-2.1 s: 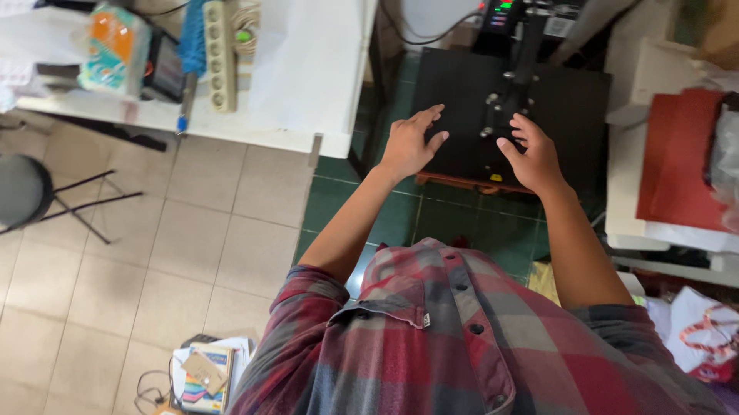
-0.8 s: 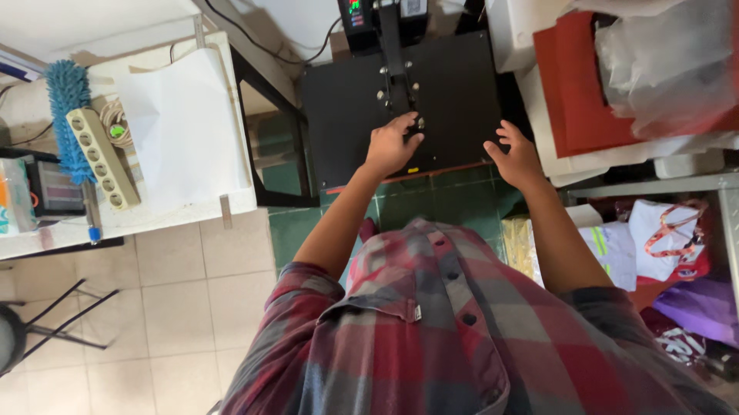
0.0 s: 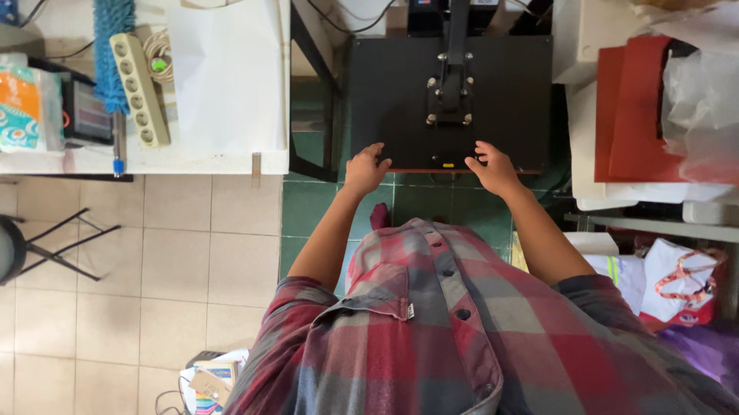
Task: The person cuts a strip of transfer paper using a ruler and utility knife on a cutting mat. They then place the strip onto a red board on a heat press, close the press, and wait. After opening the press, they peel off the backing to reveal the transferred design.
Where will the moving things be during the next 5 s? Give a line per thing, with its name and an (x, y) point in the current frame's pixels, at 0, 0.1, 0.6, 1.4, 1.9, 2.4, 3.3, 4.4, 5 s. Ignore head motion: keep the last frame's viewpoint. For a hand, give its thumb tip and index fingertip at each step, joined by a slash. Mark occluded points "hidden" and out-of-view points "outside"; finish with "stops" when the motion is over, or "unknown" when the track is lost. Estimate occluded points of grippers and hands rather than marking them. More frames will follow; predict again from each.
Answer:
left hand: (395, 158)/(385, 137) (388, 159)/(379, 139) (397, 161)/(387, 142) (442, 162)/(437, 143) (455, 162)/(450, 141) (445, 161)/(437, 142) (409, 149)/(402, 128) (422, 140)/(415, 115) (446, 139)/(440, 114)
right hand: (461, 156)/(474, 136) (461, 156)/(474, 135) (483, 160)/(498, 141) (514, 173)/(529, 157) (525, 173)/(540, 157) (512, 164)/(524, 145) (479, 154)/(493, 132) (495, 151)/(511, 125) (511, 148)/(525, 122)

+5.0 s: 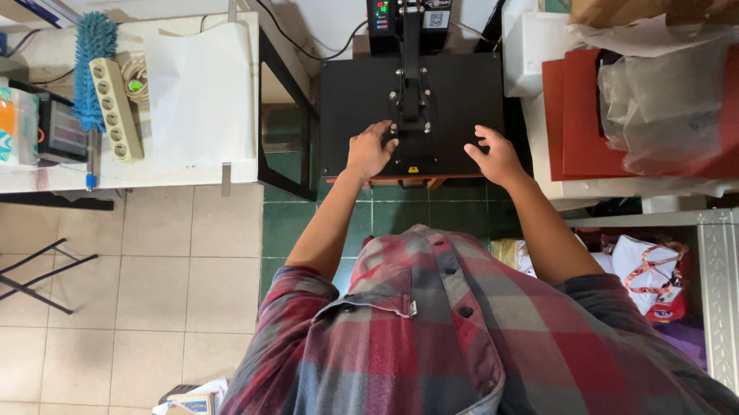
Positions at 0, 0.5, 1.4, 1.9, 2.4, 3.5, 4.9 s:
left hand: (400, 138)/(393, 116) (410, 138)/(403, 117) (407, 140)/(402, 119) (364, 140)/(355, 120) (314, 150)/(301, 133) (268, 157)/(252, 141) (360, 147)/(352, 136)
right hand: (461, 143)/(472, 120) (469, 144)/(481, 121) (455, 146)/(467, 122) (416, 139)/(422, 114) (370, 136)/(370, 113) (326, 136)/(321, 111) (441, 144)/(450, 132)

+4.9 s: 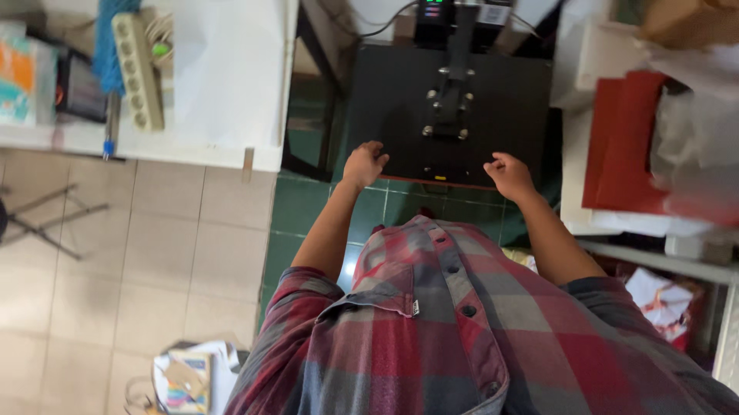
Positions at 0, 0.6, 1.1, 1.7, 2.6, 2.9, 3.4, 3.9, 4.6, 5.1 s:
left hand: (392, 152)/(385, 138) (422, 171)/(419, 154) (410, 180)/(408, 160) (408, 179)/(404, 160) (428, 169)/(423, 149) (429, 166)/(423, 147) (431, 154)/(426, 132) (421, 150)/(415, 129) (423, 160)/(418, 137) (427, 165)/(422, 141)
right hand: (478, 160)/(488, 146) (498, 193)/(511, 183) (485, 205)/(499, 194) (484, 192)/(500, 177) (502, 175)/(514, 157) (502, 175)/(513, 156) (503, 155)/(516, 133) (492, 150)/(502, 128) (493, 164)/(504, 143) (492, 167)/(502, 147)

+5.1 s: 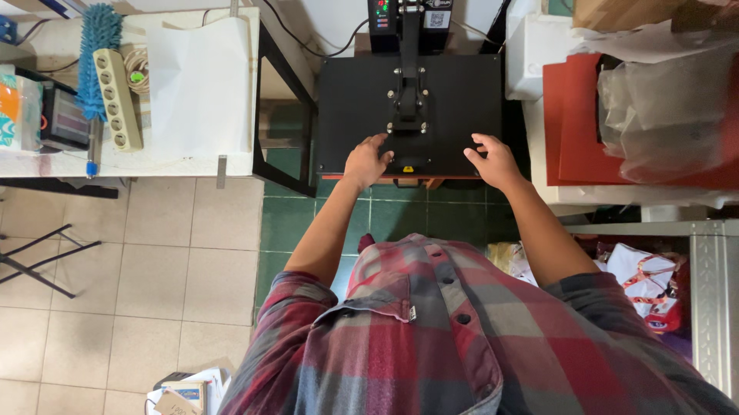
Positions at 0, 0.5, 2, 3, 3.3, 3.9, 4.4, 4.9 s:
left hand: (396, 149)/(389, 128) (415, 150)/(410, 128) (388, 123)/(385, 103) (340, 161)/(333, 149) (363, 159)/(354, 143) (390, 141)/(382, 123) (372, 163)/(362, 146) (358, 166)/(346, 152)
right hand: (459, 145)/(467, 126) (471, 150)/(480, 131) (454, 131)/(467, 115) (410, 129)/(416, 113) (426, 149)/(434, 134) (447, 181)/(457, 170) (433, 165)/(441, 151) (415, 154)/(420, 138)

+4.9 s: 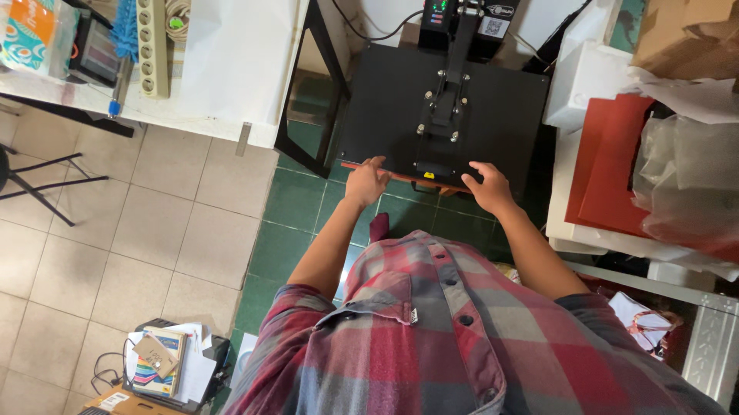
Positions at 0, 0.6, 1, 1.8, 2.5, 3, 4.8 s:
black heat press lid with lever: (442, 119) (442, 119) (442, 119) (442, 119) (442, 119) (442, 119) (448, 105)
left hand: (395, 170)/(385, 152) (400, 155)/(395, 136) (411, 149)/(410, 130) (406, 141)/(407, 122) (412, 139)/(410, 120) (427, 162)/(424, 139) (489, 60)/(490, 55)
right hand: (457, 171)/(465, 154) (460, 172)/(472, 158) (469, 176)/(483, 165) (460, 169)/(476, 158) (467, 157)/(480, 142) (459, 164)/(472, 152) (502, 39)/(489, 52)

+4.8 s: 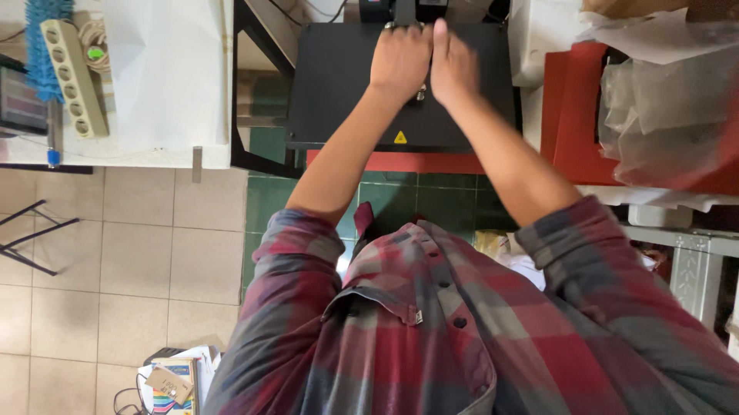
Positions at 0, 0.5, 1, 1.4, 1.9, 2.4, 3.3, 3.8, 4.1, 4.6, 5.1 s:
red press board: (402, 161) (402, 161) (402, 161) (402, 161) (402, 161) (402, 161) (396, 206) stops

